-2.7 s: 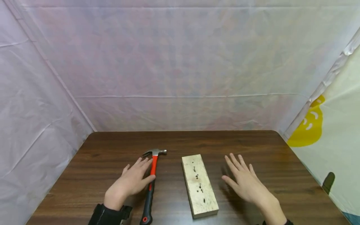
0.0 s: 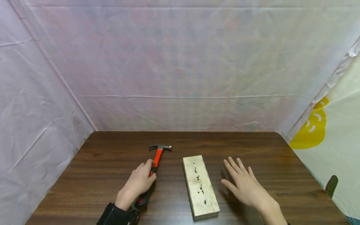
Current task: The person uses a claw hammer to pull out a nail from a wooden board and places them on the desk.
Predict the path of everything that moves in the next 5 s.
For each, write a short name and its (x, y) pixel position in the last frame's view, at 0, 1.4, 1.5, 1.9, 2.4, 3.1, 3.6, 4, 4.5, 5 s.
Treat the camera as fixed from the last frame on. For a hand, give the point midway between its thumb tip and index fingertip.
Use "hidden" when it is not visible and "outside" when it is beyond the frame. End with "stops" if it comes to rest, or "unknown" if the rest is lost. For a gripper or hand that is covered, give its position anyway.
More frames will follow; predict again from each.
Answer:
red and black claw hammer: (153, 172) (155, 160) (155, 158) (159, 154) (164, 150) (172, 152) (178, 156) (179, 158) (180, 161) (182, 164)
left hand: (154, 169) (156, 161) (156, 160) (158, 160) (160, 161) (165, 167) (170, 170) (171, 172) (170, 174) (170, 177)

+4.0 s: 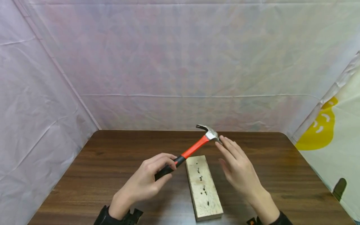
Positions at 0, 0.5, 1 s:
red and black claw hammer: (182, 159) (183, 162) (184, 166)

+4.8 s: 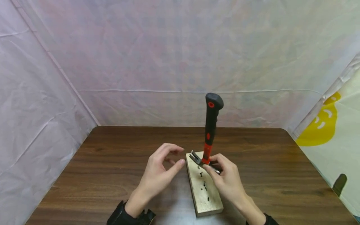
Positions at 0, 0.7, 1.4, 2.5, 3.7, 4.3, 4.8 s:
red and black claw hammer: (210, 133) (199, 140) (193, 145) (181, 140) (175, 137) stops
left hand: (183, 155) (197, 158) (197, 162) (186, 154) (179, 152) stops
right hand: (203, 164) (196, 169) (194, 171) (205, 166) (211, 181) (207, 184) (208, 181)

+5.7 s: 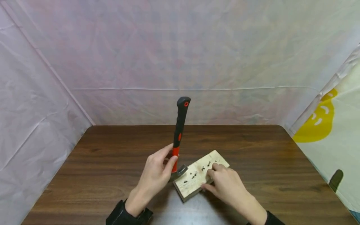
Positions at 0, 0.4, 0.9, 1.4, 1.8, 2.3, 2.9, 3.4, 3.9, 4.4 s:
red and black claw hammer: (178, 137) (180, 138) (184, 140) (190, 142) (196, 143) (202, 145) (206, 145) (207, 147) (210, 146) (205, 143)
left hand: (177, 150) (177, 151) (180, 153) (184, 155) (188, 156) (194, 156) (197, 156) stops

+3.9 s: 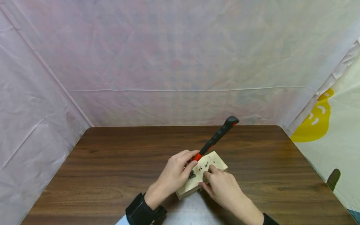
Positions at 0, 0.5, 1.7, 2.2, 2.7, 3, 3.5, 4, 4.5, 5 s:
red and black claw hammer: (208, 146) (203, 144) (194, 143) (187, 143) (179, 143) (175, 144) (174, 144) (171, 143) stops
left hand: (197, 156) (195, 155) (194, 151) (189, 152) (182, 152) (180, 152) (179, 152) (177, 150) stops
right hand: (201, 181) (202, 181) (213, 170) stops

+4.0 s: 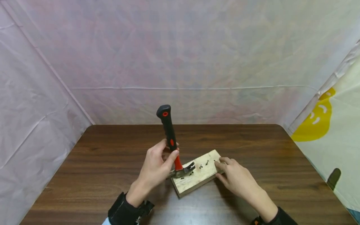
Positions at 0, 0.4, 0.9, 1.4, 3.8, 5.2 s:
small dark nail: (191, 167) (191, 167) (191, 167) (195, 168) (210, 162) hidden
right hand: (213, 168) (213, 168) (213, 168) (204, 164) (208, 163) (243, 161)

